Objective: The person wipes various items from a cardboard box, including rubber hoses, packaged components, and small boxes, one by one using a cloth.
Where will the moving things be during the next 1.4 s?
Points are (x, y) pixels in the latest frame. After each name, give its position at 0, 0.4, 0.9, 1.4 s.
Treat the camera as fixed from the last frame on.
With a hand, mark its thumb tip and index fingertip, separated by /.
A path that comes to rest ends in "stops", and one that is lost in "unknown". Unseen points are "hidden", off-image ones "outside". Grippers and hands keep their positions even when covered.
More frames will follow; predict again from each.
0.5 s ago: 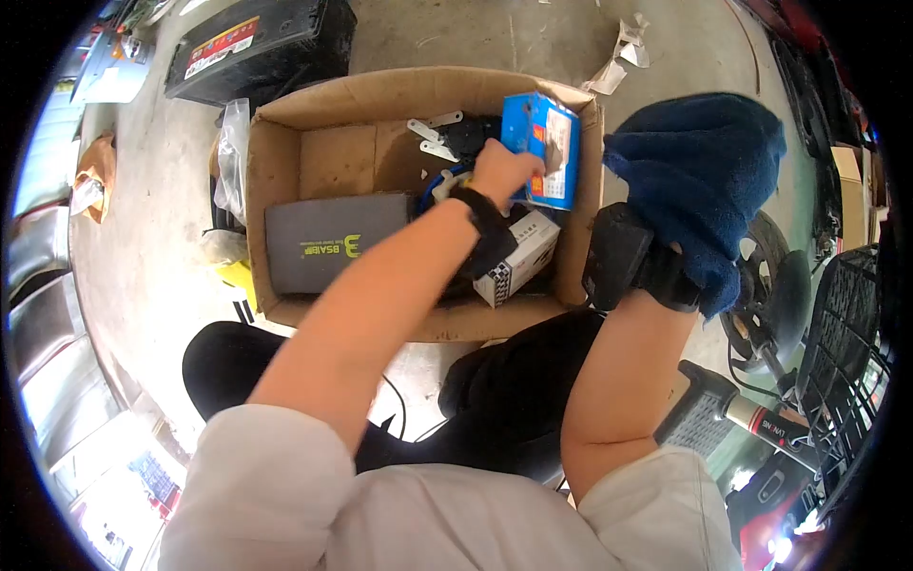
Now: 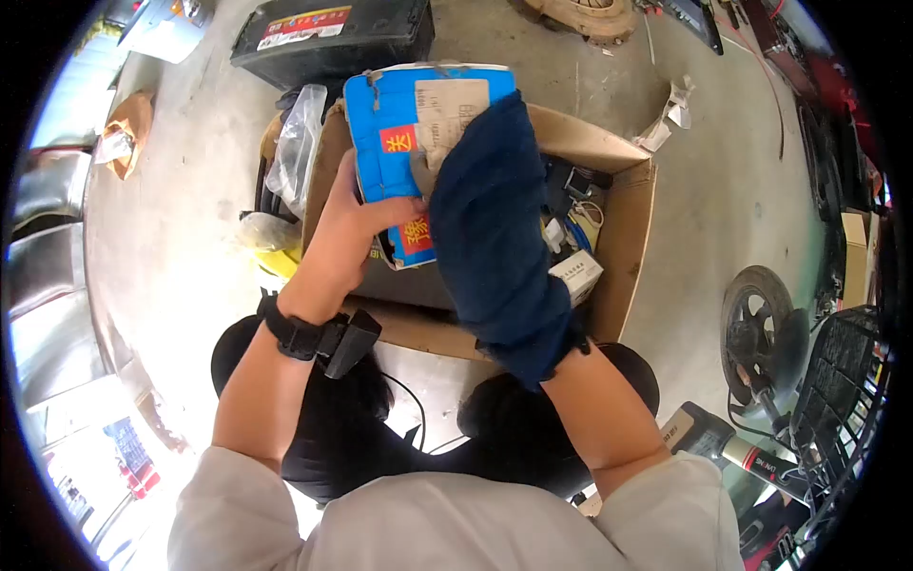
blue cardboard parts box: (424, 160) (426, 197) (397, 176) (377, 143)
dark blue cloth: (496, 236) (514, 199) (537, 205) (533, 196)
left hand: (429, 204)/(404, 151) (435, 247)/(398, 178) (349, 194)/(373, 155) (287, 179)/(350, 135)
right hand: (479, 184)/(504, 128) (478, 176)/(486, 135) (456, 201)/(460, 147) (468, 198)/(475, 136)

